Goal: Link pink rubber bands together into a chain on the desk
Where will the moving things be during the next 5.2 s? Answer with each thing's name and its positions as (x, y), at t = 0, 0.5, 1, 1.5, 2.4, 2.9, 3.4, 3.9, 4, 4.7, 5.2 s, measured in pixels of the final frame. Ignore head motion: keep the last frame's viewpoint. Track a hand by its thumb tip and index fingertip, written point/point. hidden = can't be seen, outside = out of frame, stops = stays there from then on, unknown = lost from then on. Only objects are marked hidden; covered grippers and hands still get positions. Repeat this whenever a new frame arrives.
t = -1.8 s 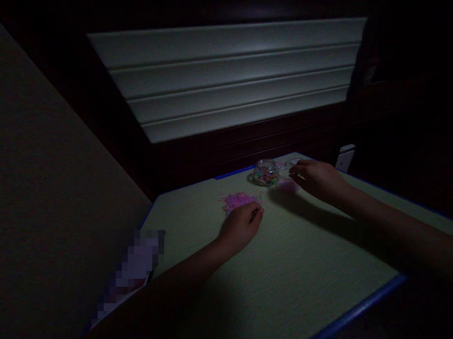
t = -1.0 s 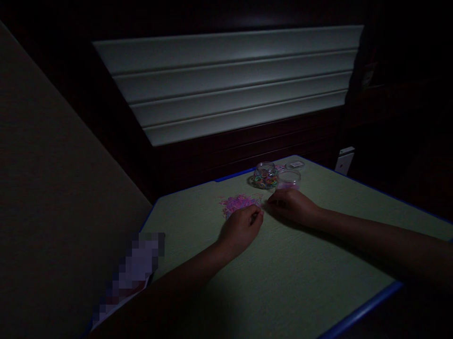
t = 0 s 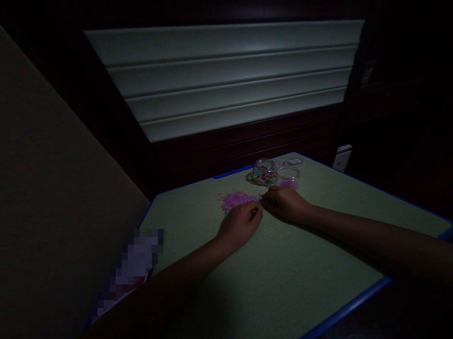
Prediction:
left hand: (262, 210)/(262, 217) (262, 210)/(262, 217) (262, 210)/(262, 216) (261, 210)/(262, 216) (259, 207)/(259, 212) (260, 208)/(257, 201) (257, 206)/(257, 207) stops

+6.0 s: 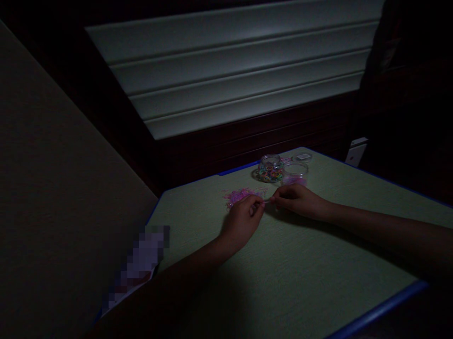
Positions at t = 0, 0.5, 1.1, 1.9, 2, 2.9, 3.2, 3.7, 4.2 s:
small pink rubber band: (268, 201) (268, 201) (268, 202) (267, 201) (267, 201) (270, 203) (274, 195) (295, 166) hidden
right hand: (275, 201)/(276, 208) (273, 202)/(274, 208) (273, 203)/(273, 208) (273, 203)/(272, 208) (273, 203)/(272, 206) (279, 202)/(275, 204) (283, 199)/(279, 201) (299, 166)/(298, 165) (302, 168)/(302, 168)

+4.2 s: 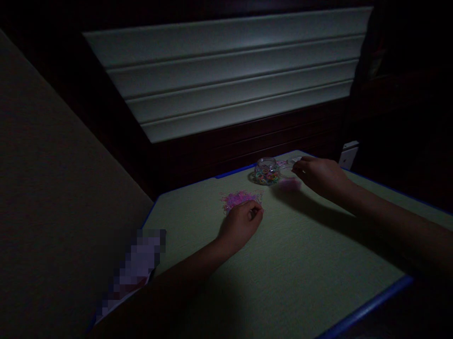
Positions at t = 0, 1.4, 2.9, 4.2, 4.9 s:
right hand: (297, 171)/(297, 171) (268, 213)/(266, 212) (277, 202)/(271, 203) (275, 205)/(269, 205) (272, 203)/(265, 205)

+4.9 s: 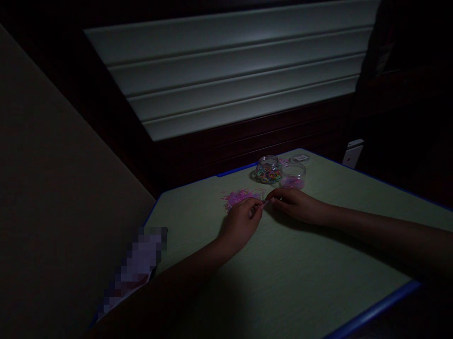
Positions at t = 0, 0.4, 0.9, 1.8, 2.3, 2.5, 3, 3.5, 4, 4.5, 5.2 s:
small pink rubber band: (265, 202) (266, 202) (267, 204) (266, 206) (267, 204) (267, 204) (268, 206) (268, 206) (267, 208) (268, 205) (291, 168)
right hand: (274, 202)/(266, 204) (273, 204)/(269, 206) (274, 203)/(271, 207) (273, 204)/(270, 207) (272, 201)/(270, 207) (272, 202)/(273, 210) (271, 205)/(273, 209) (272, 205)/(272, 210) (272, 209)/(271, 208) (275, 204)/(273, 206) (297, 169)/(292, 169)

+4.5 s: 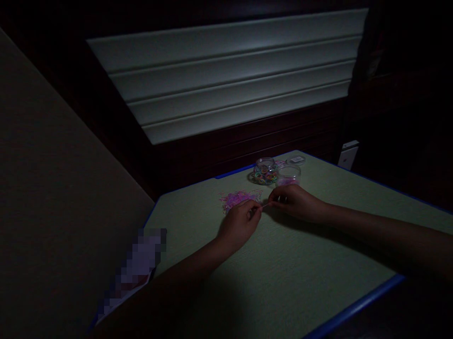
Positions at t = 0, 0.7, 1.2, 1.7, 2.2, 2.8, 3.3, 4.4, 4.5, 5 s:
small pink rubber band: (265, 205) (286, 170) hidden hidden hidden hidden hidden hidden hidden hidden
left hand: (261, 210)/(263, 211) (260, 210)/(263, 213) (261, 211)/(263, 213) (260, 210)/(263, 213) (261, 211)/(262, 212) (260, 210)/(262, 213) (261, 211)/(263, 213) (260, 209)/(262, 209) (259, 209)/(262, 207) (260, 209)/(262, 200)
right hand: (271, 205)/(270, 207) (292, 170)/(288, 170) (299, 168)/(299, 167) (280, 189)/(274, 188) (266, 213)/(267, 203) (267, 204)/(266, 204) (270, 203)/(272, 207) stops

